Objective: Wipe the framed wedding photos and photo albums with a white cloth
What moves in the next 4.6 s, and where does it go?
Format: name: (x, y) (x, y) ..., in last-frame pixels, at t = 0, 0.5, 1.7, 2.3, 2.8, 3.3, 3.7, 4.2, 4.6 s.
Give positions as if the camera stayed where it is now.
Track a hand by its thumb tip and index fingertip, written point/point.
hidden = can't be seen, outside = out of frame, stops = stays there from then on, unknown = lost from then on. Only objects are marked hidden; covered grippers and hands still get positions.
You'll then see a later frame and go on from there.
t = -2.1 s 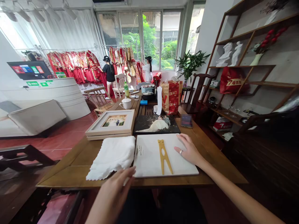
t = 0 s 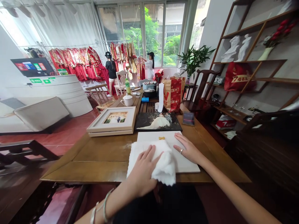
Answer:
white cloth: (152, 160) (155, 153) (154, 146) (170, 169) (180, 173) (165, 136) (170, 170) (157, 149) (153, 149)
left hand: (153, 175)/(164, 153) (159, 167)/(167, 147) (161, 158)/(164, 143) (185, 193)/(183, 162) (195, 194)/(188, 160) (172, 148)/(175, 134) (183, 191)/(183, 162) (165, 163)/(170, 145) (158, 161)/(163, 144)
right hand: (174, 146)/(173, 135) (175, 146)/(174, 136) (176, 145)/(173, 136) (179, 142)/(173, 136) (180, 142)/(175, 136) (183, 145)/(176, 140) (180, 144)/(175, 138) (177, 146)/(174, 136) (175, 145)/(173, 137)

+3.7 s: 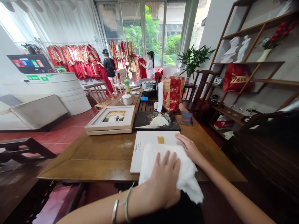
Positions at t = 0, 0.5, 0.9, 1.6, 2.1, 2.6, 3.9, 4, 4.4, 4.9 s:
white cloth: (167, 168) (156, 147) (152, 147) (142, 153) (141, 170) (145, 139) (151, 168) (150, 162) (148, 142) (153, 145)
left hand: (180, 189)/(181, 161) (163, 162)/(168, 144) (156, 160)/(162, 142) (141, 168)/(152, 148) (136, 184)/(152, 155) (154, 147)/(154, 132) (149, 188)/(164, 159) (150, 182)/(163, 156) (154, 154)/(158, 139) (159, 158)/(163, 139)

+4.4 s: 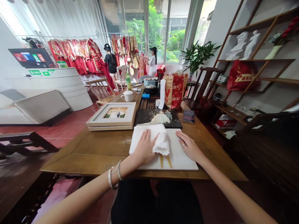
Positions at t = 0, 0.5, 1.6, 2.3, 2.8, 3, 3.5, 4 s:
white cloth: (149, 139) (154, 142) (166, 142) (164, 135) (145, 137) (149, 163) (148, 137) (151, 146)
left hand: (154, 151)/(159, 136) (160, 155)/(165, 136) (176, 156)/(177, 138) (173, 146)/(175, 132) (149, 148)/(156, 136) (150, 180)/(162, 154) (155, 147)/(157, 133) (155, 157)/(159, 140)

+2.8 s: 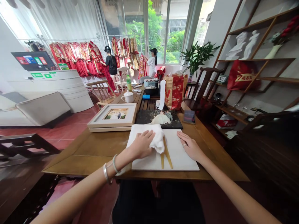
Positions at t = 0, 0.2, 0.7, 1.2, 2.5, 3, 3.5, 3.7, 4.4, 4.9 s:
white cloth: (146, 138) (150, 164) (149, 138) (151, 146) (147, 161) (151, 134) (154, 149) (158, 136) (167, 145) (175, 169)
left hand: (150, 149)/(157, 136) (151, 181)/(162, 154) (155, 147)/(158, 134) (156, 158)/(160, 140) (153, 174)/(159, 153) (160, 139)/(162, 130) (161, 154)/(166, 141) (164, 142)/(168, 132) (177, 156)/(175, 140) (187, 189)/(187, 160)

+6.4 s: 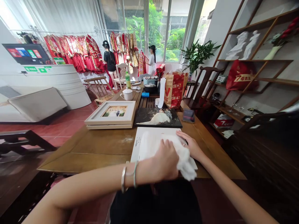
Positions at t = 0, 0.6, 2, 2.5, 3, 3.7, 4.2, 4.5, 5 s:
white cloth: (167, 153) (158, 134) (151, 159) (147, 134) (145, 155) (144, 147) (142, 136) (143, 145) (143, 137)
left hand: (175, 166)/(172, 152) (165, 144)/(167, 132) (157, 177)/(164, 150) (153, 142)/(156, 130) (147, 170)/(158, 149) (147, 159)/(153, 141) (148, 143)/(149, 131) (145, 157)/(150, 139) (149, 145)/(151, 132)

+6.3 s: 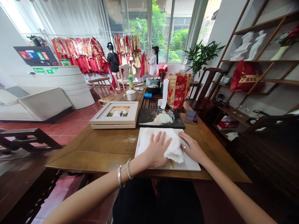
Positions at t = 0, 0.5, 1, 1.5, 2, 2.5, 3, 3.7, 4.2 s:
white cloth: (161, 146) (154, 135) (160, 155) (161, 136) (172, 166) (168, 139) (174, 156) (177, 170) (162, 135)
left hand: (167, 157)/(171, 139) (159, 142)/(163, 132) (161, 169)/(172, 150) (168, 145)/(171, 132) (184, 187)/(183, 157) (179, 152)/(177, 135) (186, 174)/(183, 148) (187, 193)/(187, 160) (168, 142)/(171, 130)

